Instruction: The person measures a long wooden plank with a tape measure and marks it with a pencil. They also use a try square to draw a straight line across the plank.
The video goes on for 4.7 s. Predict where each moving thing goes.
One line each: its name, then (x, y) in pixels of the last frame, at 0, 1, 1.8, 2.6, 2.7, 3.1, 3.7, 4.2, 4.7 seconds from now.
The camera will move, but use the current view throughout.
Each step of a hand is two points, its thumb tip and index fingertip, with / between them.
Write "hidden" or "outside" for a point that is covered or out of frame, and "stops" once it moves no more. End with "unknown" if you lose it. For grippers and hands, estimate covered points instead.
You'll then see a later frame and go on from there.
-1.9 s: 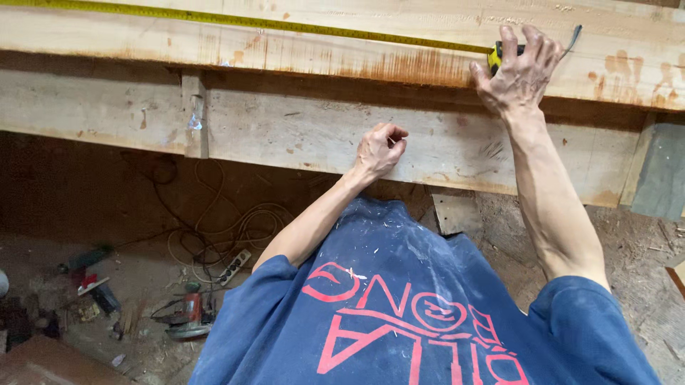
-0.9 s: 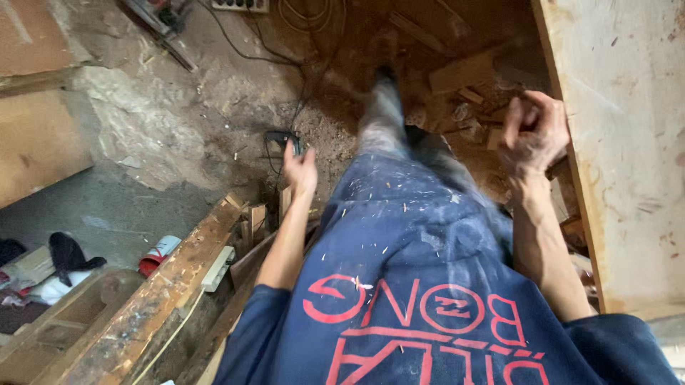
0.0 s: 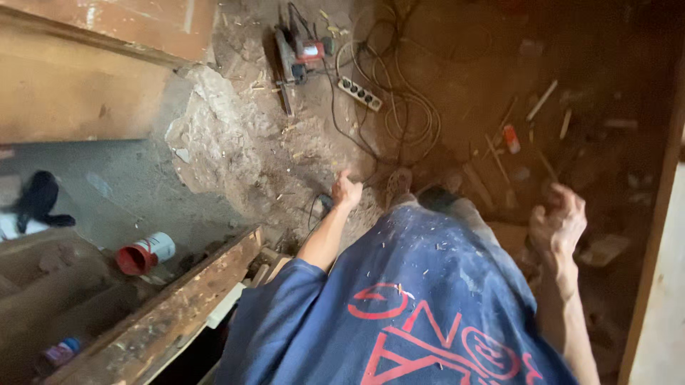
left hand: (359, 182)/(347, 168) (402, 83)/(394, 90) outside outside outside outside outside outside outside
right hand: (541, 207)/(554, 189) outside outside outside outside outside outside outside outside

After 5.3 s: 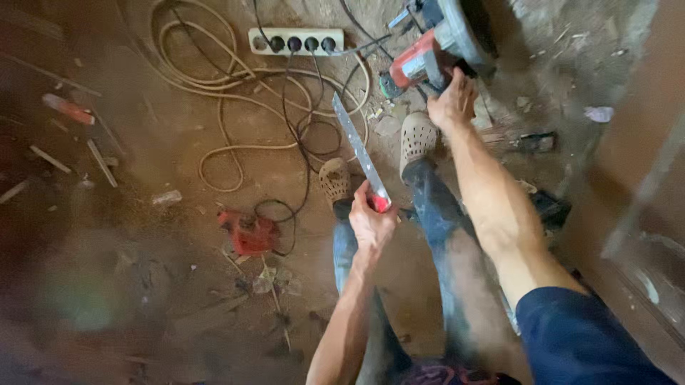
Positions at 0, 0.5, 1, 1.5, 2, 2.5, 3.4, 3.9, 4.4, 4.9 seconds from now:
try square with red handle: (363, 160) (396, 165) (356, 240) outside outside outside outside stops
red and grey circular saw: (439, 48) (448, 49) (500, 233) (442, 350) outside outside outside outside outside outside
saw guide fence with wooden strip and metal rod: hidden hidden (492, 159) (222, 269) outside outside outside outside outside outside
left hand: (393, 204)/(368, 182) (413, 198)/(395, 182) (382, 271)/(361, 254) outside outside outside outside outside outside outside
right hand: (431, 100)/(459, 69) (449, 86)/(448, 68) (501, 283)/(506, 250) outside outside outside outside outside outside outside

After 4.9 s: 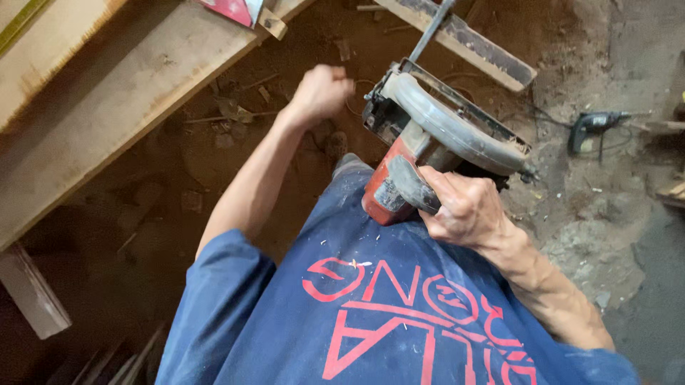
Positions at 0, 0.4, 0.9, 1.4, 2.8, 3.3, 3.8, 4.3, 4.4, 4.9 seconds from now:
red and grey circular saw: (430, 144) (429, 158) (422, 161) (440, 222) (416, 251) (409, 248) stops
saw guide fence with wooden strip and metal rod: (449, 32) (424, 36) outside (406, 82) (410, 207) (446, 215) (461, 232) stops
left hand: (355, 83)/(348, 71) (444, 45)/(418, 21) outside (438, 90)/(433, 79) (432, 223)/(436, 218) (467, 226)/(473, 218) (432, 192)/(423, 196) (468, 114)/(460, 95) (494, 79)/(484, 67) outside
right hand: (424, 212)/(420, 174) (418, 218)/(417, 180) (408, 230)/(414, 200) (434, 229)/(454, 213) (414, 250)/(416, 250) (453, 231)/(449, 233) (451, 230)/(432, 230) (483, 194)/(483, 188) (500, 174)/(506, 167) outside

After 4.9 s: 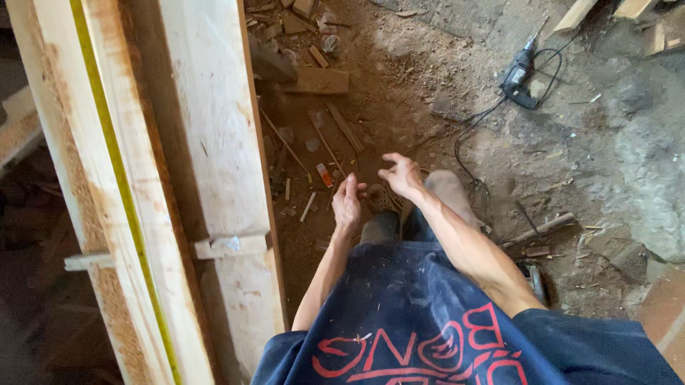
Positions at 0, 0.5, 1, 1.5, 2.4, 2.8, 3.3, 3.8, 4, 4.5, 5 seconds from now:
dark pencil: hidden hidden (342, 11) (347, 15) outside (298, 79) (333, 282) (290, 135) outside outside outside
left hand: (351, 177)/(357, 176) (361, 68)/(362, 74) (366, 18)/(362, 23) (352, 54)/(349, 59) outside (310, 143)/(310, 137) (376, 291)/(371, 285) (346, 213)/(359, 198) (321, 112)/(333, 104) outside outside
right hand: (384, 172)/(385, 157) (390, 56)/(389, 50) (364, 38)/(360, 36) (351, 31)/(348, 33) outside (303, 116)/(299, 111) (346, 300)/(346, 294) (284, 160)/(281, 166) (242, 7)/(244, 14) outside outside

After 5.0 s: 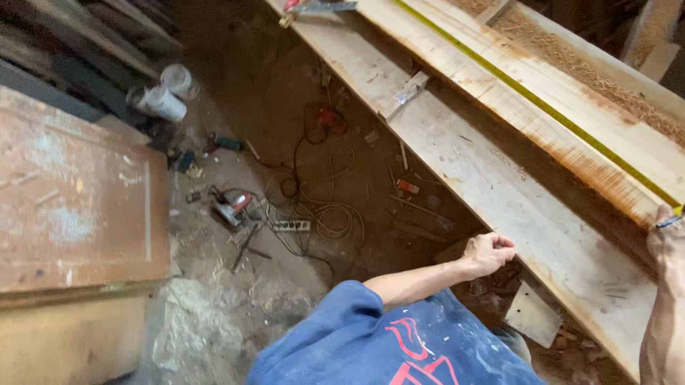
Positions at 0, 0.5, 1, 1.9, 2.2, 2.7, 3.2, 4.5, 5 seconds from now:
yellow and black tape measure: (679, 217) (621, 265) (529, 267) (525, 255) (518, 256) (513, 255) (495, 249) (474, 282) (442, 239)
dark pencil: (668, 222) (620, 256) (523, 239) (528, 224) (519, 227) (513, 227) (495, 219) hidden hidden
left hand: (514, 255)/(511, 252) (534, 168)/(534, 177) (447, 157)/(454, 157) (455, 153)/(457, 154) (473, 185)/(471, 192) (462, 166)/(467, 170) (448, 167)/(450, 174) (424, 187)/(429, 195) (400, 162)/(407, 165)
right hand: (659, 213)/(675, 215) (612, 257)/(617, 250) (513, 246)/(514, 250) (518, 226)/(517, 229) (508, 228)/(512, 235) (504, 225)/(509, 231) (485, 217)/(488, 224) (458, 252)/(463, 262) (430, 214)/(433, 217)

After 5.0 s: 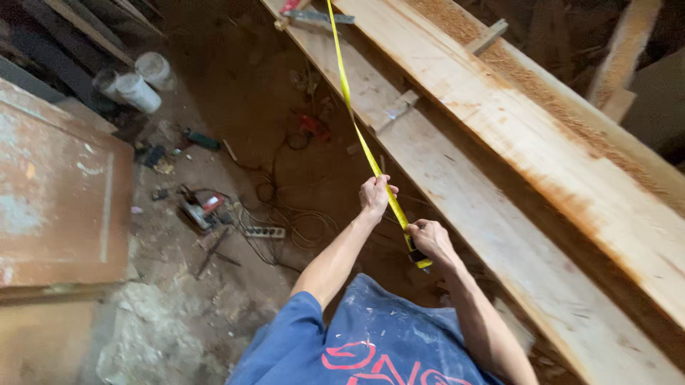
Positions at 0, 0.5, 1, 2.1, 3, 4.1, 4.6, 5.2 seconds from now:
yellow and black tape measure: (418, 252) (343, 203) (336, 141) (251, 27) (236, 21) (237, 21) (239, 24) (247, 32)
left hand: (383, 175)/(389, 179) (311, 131)/(319, 139) (280, 59)/(287, 65) outside outside/(232, 2) (231, 1)/(237, 4) (236, 6)/(242, 9) (238, 6)/(244, 12)
right hand: (410, 227)/(411, 231) (334, 179)/(338, 181) (322, 120)/(326, 123) (245, 12)/(251, 19) (231, 3)/(237, 10) (232, 4)/(239, 9) (235, 6)/(242, 12) (242, 16)/(250, 20)

